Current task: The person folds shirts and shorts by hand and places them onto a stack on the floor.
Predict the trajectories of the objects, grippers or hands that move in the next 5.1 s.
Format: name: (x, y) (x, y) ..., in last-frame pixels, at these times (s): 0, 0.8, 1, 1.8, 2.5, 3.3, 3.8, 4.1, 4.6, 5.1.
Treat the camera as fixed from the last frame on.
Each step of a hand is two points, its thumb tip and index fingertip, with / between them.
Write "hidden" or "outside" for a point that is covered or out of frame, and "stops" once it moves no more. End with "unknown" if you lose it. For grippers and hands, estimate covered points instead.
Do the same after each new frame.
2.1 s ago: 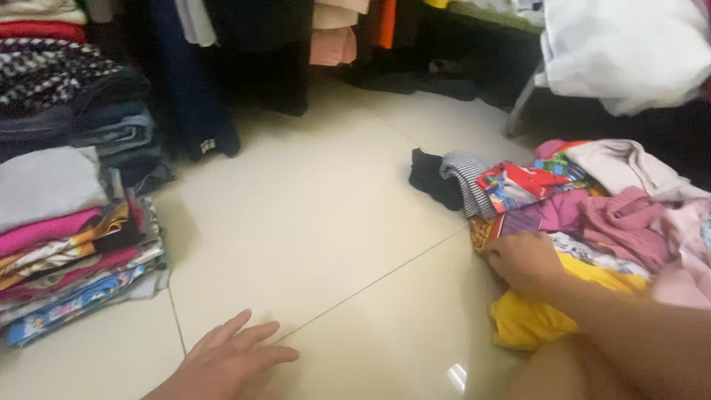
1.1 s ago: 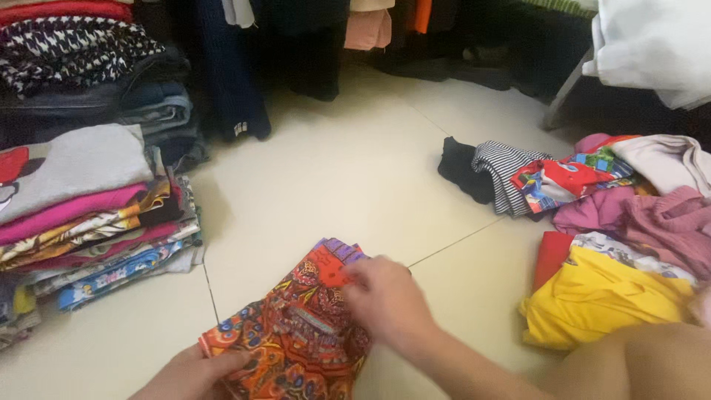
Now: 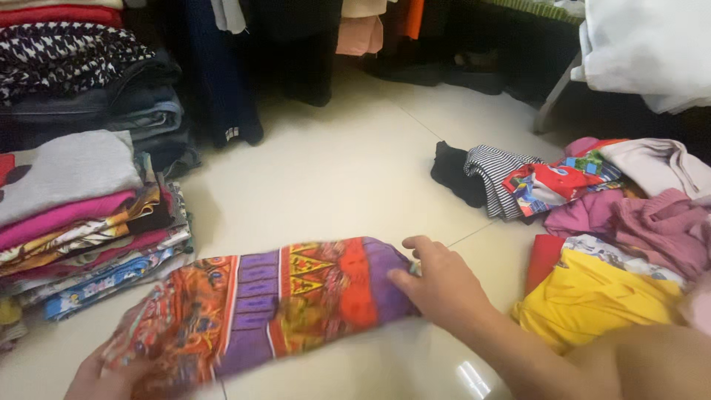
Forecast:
purple and orange patterned shorts: (267, 306) (261, 321) (292, 282) (307, 332) (289, 320) (359, 301) (315, 316) (322, 295) (357, 323) (332, 328)
left hand: (172, 340)/(158, 316) (105, 350)/(128, 355) (152, 285)/(156, 267) (156, 359)/(153, 345) (168, 319)/(167, 312) (255, 357)/(233, 342) (256, 319)/(278, 291) (327, 352)/(330, 305) outside/(350, 371) (282, 392)/(306, 357)
right hand: (387, 268)/(399, 255) (428, 310)/(418, 302) (456, 232)/(451, 227) (469, 314)/(470, 303) (301, 353)/(284, 342) (309, 340)/(318, 288) (278, 287)/(251, 310) (338, 311)/(327, 311) (397, 338)/(382, 318) (364, 308)/(390, 278)

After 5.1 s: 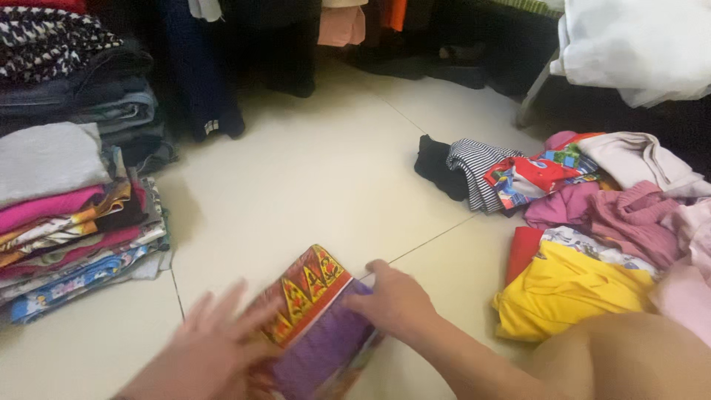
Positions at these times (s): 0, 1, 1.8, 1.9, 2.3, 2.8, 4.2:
purple and orange patterned shorts: (309, 322) (254, 287) (289, 320) (290, 320) (279, 313) (247, 301) (257, 337)
left hand: (259, 388)/(284, 352) (227, 304)/(251, 317) (250, 325)/(281, 328) (248, 315)/(278, 317) (236, 318)/(266, 315) (213, 294)/(246, 292) (203, 375)/(171, 367)
right hand: (340, 302)/(368, 271) (271, 261)/(270, 268) (340, 339)/(314, 319) (347, 331)/(319, 315) (318, 304)/(313, 289) (299, 295)/(290, 270) (299, 339)/(317, 339)

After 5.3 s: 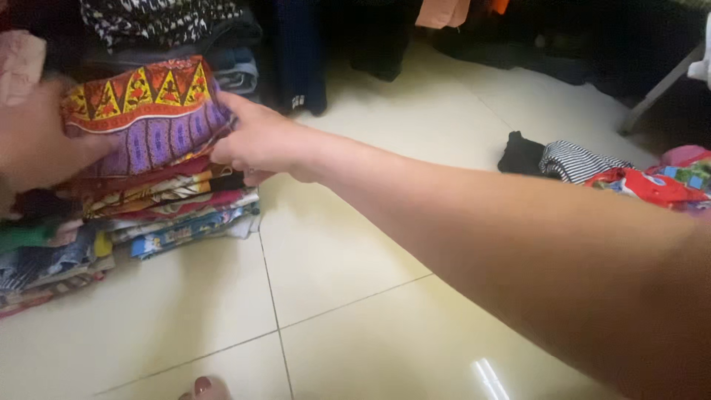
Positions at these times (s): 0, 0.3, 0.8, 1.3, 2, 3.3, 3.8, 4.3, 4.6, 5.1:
purple and orange patterned shorts: (144, 120) (189, 112) (174, 133) (191, 107) stops
red cartoon print shorts: (650, 187) (650, 187) (650, 187) (650, 187) (657, 216) (444, 332) (427, 280) (377, 286) (381, 289) (383, 269)
left hand: (121, 140)/(80, 103) (195, 95)/(141, 66) (180, 155)/(157, 114) unknown
right hand: (217, 157)/(204, 95) (287, 174)/(285, 133) (417, 258)/(415, 234) (565, 260)/(560, 248) (570, 227)/(556, 224) (544, 317)/(486, 311) (515, 210)/(489, 215) (451, 252)/(459, 239) (437, 250)/(443, 245) (465, 210)/(465, 206)

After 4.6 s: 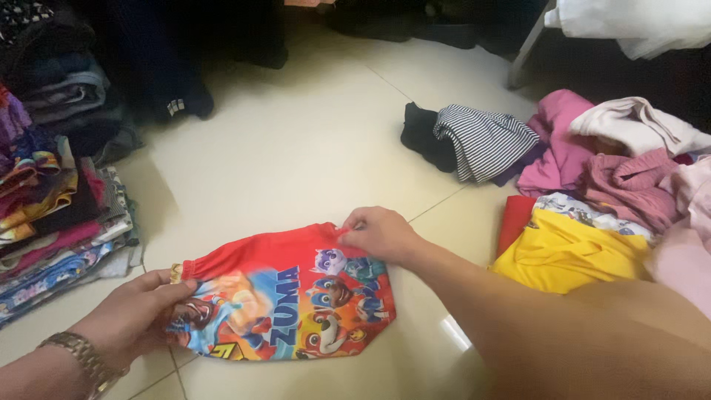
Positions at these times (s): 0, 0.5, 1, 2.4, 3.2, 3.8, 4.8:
red cartoon print shorts: (283, 294) (273, 275) (287, 278) (285, 291) (9, 256) outside outside
left hand: (198, 283)/(192, 285) (167, 270)/(181, 275) (228, 235)/(215, 239) (273, 376)/(270, 349) outside/(99, 220) outside (124, 175)/(108, 119)
right hand: (337, 239)/(346, 231) (352, 193)/(354, 188) (334, 238)/(327, 237) (319, 258)/(333, 243) (142, 169)/(129, 166) outside (469, 218)/(454, 196)

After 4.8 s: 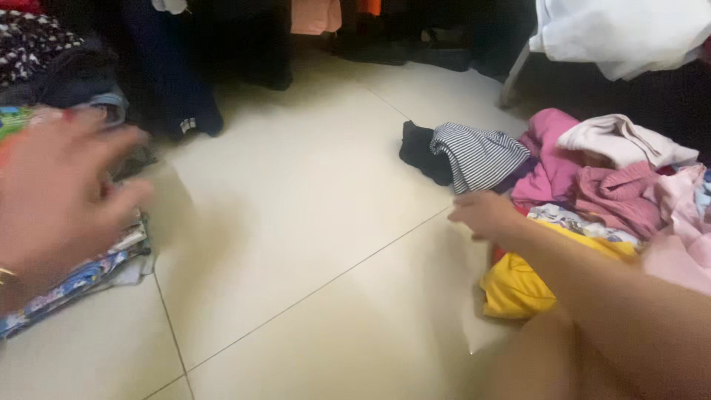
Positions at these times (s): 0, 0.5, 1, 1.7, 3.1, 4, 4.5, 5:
black and white striped shorts: (478, 157) (489, 147) (305, 172) (268, 235) (305, 281) (240, 315) (291, 298) (287, 306)
left hand: (149, 190)/(138, 141) (265, 316)/(280, 273) (217, 240)/(290, 283) (110, 244)/(206, 241) (187, 314)/(165, 286) (151, 324)/(169, 332) (251, 238)/(251, 222) (235, 309)/(245, 305)
right hand: (465, 232)/(450, 211) (463, 163)/(463, 143) (373, 163)/(359, 118) (334, 183)/(332, 155) (439, 210)/(441, 210) (295, 283)/(295, 260) (355, 259)/(356, 256) (318, 281)/(323, 287)

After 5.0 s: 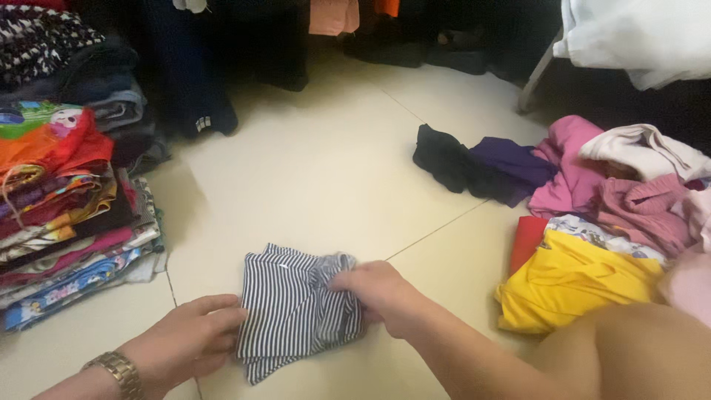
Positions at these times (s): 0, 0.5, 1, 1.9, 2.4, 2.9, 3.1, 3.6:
black and white striped shorts: (298, 308) (144, 169) outside (50, 126) stops
black shorts: (453, 162) (453, 162) (453, 162) (453, 162) (441, 176) (349, 309) (326, 317) (300, 335)
left hand: (246, 310)/(256, 306) (82, 229)/(196, 252) outside (225, 287)/(223, 260) (280, 345)/(294, 325) (268, 307)/(258, 288) (275, 312)/(275, 246) (252, 307)/(251, 273)
right hand: (331, 284)/(336, 290) (133, 119)/(129, 114) outside (394, 201)/(393, 182) (413, 233)/(402, 214) (349, 266)/(375, 285) (326, 292)/(320, 278) (291, 276)/(310, 253)

